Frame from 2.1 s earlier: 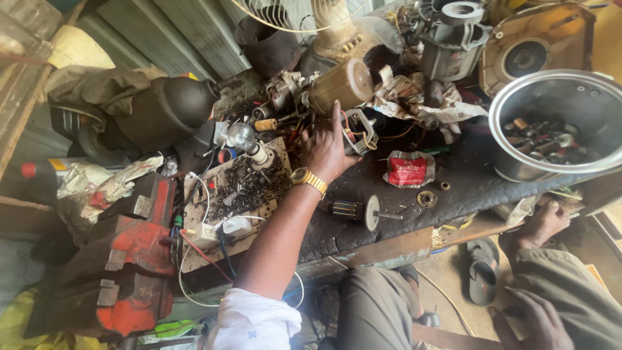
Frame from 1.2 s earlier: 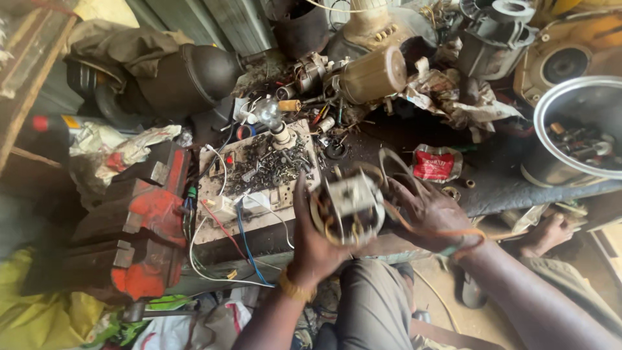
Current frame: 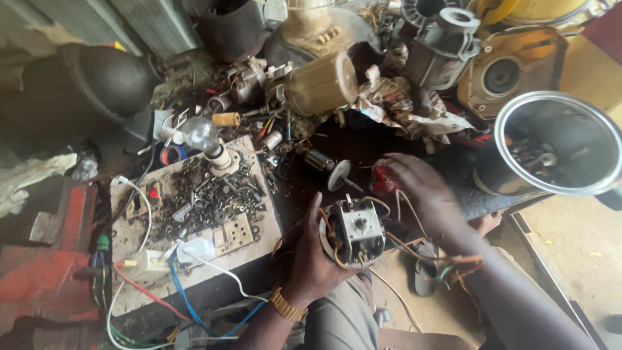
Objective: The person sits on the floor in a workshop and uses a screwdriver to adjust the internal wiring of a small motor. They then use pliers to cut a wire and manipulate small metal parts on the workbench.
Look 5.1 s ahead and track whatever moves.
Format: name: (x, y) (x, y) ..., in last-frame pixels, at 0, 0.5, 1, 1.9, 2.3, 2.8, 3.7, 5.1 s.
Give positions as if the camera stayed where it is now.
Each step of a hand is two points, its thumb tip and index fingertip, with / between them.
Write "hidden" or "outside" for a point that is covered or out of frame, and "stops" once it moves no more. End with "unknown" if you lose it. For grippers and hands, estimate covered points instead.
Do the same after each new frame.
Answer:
small motor with metal bracket and wires: (354, 233) (340, 230) (346, 223) (352, 225) (351, 229) (349, 230) (349, 232) (345, 229)
green-handled screwdriver: hidden hidden (416, 155) (395, 277) (392, 276) (393, 276) (394, 258) (401, 287)
crumpled red packet: (386, 180) (393, 198) stops
left hand: (369, 266)/(317, 195) (354, 267)/(299, 197) (346, 272)/(308, 218) (356, 260)/(351, 246) (356, 264)/(350, 251) (356, 264)/(350, 251) (349, 265)/(353, 254) (345, 258)/(348, 247)
right hand: (399, 185)/(384, 156) (427, 173)/(422, 160) (429, 170)/(437, 152) (401, 295)/(399, 262) (396, 296)/(389, 265) (396, 294)/(388, 264) (399, 261)/(412, 269) (411, 307)/(418, 289)

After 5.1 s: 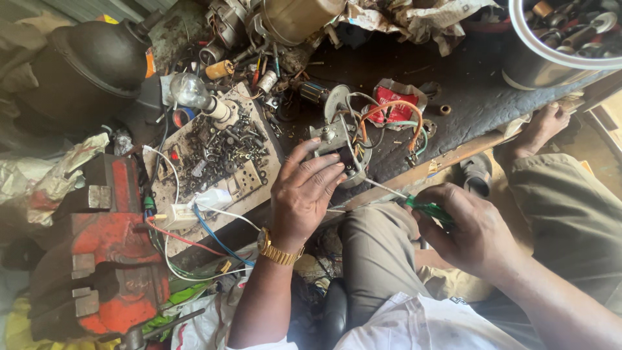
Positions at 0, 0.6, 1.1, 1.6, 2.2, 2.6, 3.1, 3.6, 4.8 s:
green-handled screwdriver: (411, 201) (395, 202) (386, 198) (401, 160) (409, 169) (419, 181) (426, 199) (420, 206) (391, 218)
left hand: (342, 177)/(342, 165) (345, 183)/(339, 166) (347, 182)/(339, 165) (347, 182)/(339, 166) (350, 187)/(348, 182) (347, 198)/(353, 185) (351, 193)/(349, 186) (345, 179)/(333, 176) (346, 177)/(320, 158)
right hand: (416, 218)/(422, 199) (401, 216)/(405, 201) (395, 211)/(393, 195) (419, 171)/(411, 155) (425, 179)/(416, 162) (434, 190)/(431, 178) (439, 208)/(433, 192) (433, 218)/(431, 200) (399, 235)/(416, 230)

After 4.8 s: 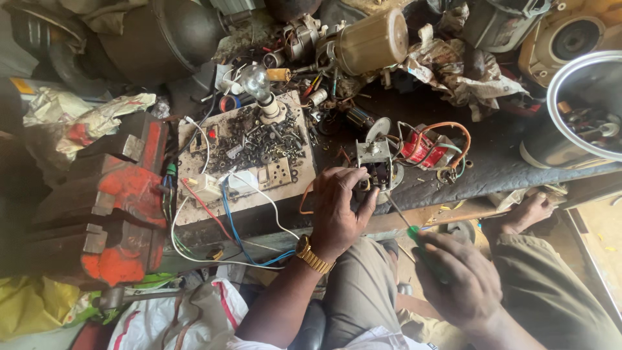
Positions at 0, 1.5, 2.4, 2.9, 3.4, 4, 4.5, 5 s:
green-handled screwdriver: (414, 232) (379, 209) (419, 203) (387, 184) (394, 186) stops
left hand: (377, 191)/(364, 167) (370, 200)/(363, 178) (377, 197)/(351, 163) (378, 197)/(355, 160) stops
right hand: (416, 250)/(437, 244) (383, 238)/(367, 215) (429, 219)/(442, 210) (390, 196)/(393, 181) (402, 199)/(402, 183) (400, 194)/(399, 181) (403, 193)/(400, 180) (405, 196)/(403, 182)

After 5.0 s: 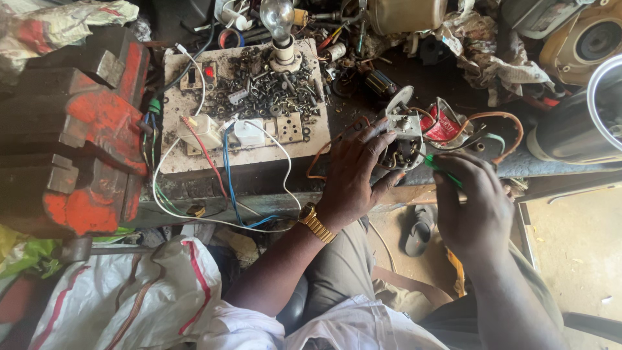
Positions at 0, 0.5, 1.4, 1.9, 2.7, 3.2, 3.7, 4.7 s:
right hand: (438, 174)/(442, 160) (437, 176)/(439, 161) (432, 168)/(433, 152) (438, 164)/(439, 149) (445, 166)/(447, 155) (441, 166)/(440, 151) (439, 161)/(440, 150) (437, 157)/(437, 144)

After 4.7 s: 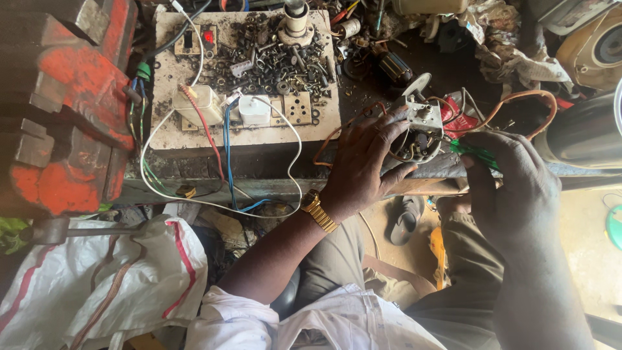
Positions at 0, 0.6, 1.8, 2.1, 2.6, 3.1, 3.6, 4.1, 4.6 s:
small motor with metal bracket and wires: (418, 131) (420, 132) (427, 130) (426, 130) (424, 130) (433, 134) (426, 131) stops
green-handled screwdriver: (456, 146) (458, 145) (441, 194) (428, 170) (432, 179) (431, 182) (430, 175) (433, 162) (434, 163)
left hand: (415, 168)/(405, 121) (415, 169)/(405, 122) (421, 168)/(414, 119) (420, 167)/(412, 118) (421, 168)/(411, 118) (409, 149)/(406, 101) (408, 128)/(411, 79) (414, 125)/(415, 70) (418, 129)/(414, 71)
right hand: (466, 153)/(470, 140) (470, 154)/(475, 139) (431, 210)/(452, 206) (417, 188)/(426, 178) (419, 200)/(435, 192) (423, 189)/(429, 178) stops

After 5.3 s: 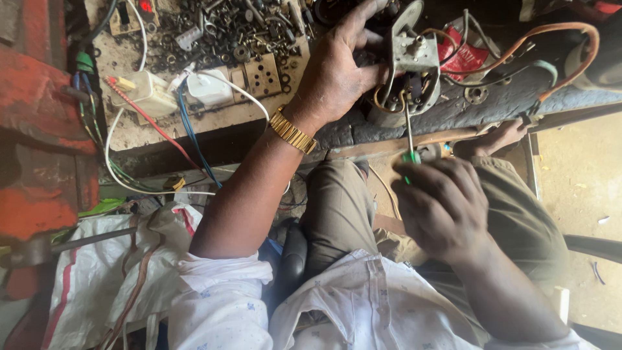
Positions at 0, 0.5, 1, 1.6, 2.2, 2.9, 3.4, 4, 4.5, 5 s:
green-handled screwdriver: (411, 157) (439, 124) (420, 112) (432, 150) (435, 175) (439, 179) (438, 182) (534, 221) hidden hidden
left hand: (400, 71)/outside (396, 69)/(387, 32) (396, 71)/(387, 26) (387, 74)/(381, 22) (382, 77)/(376, 32) (372, 72)/(372, 36) (374, 70)/(373, 59) (327, 81)/(320, 44) (308, 251)/(298, 220) (294, 244)/(287, 223)
right hand: (400, 186)/(402, 180) (427, 149)/(436, 142) (408, 140)/(411, 132) (429, 176)/(438, 173) (430, 201)/(440, 198) (434, 204)/(443, 201) (433, 207)/(441, 204) (495, 243)/(501, 237) (528, 345)/(524, 339) (521, 329)/(510, 338)

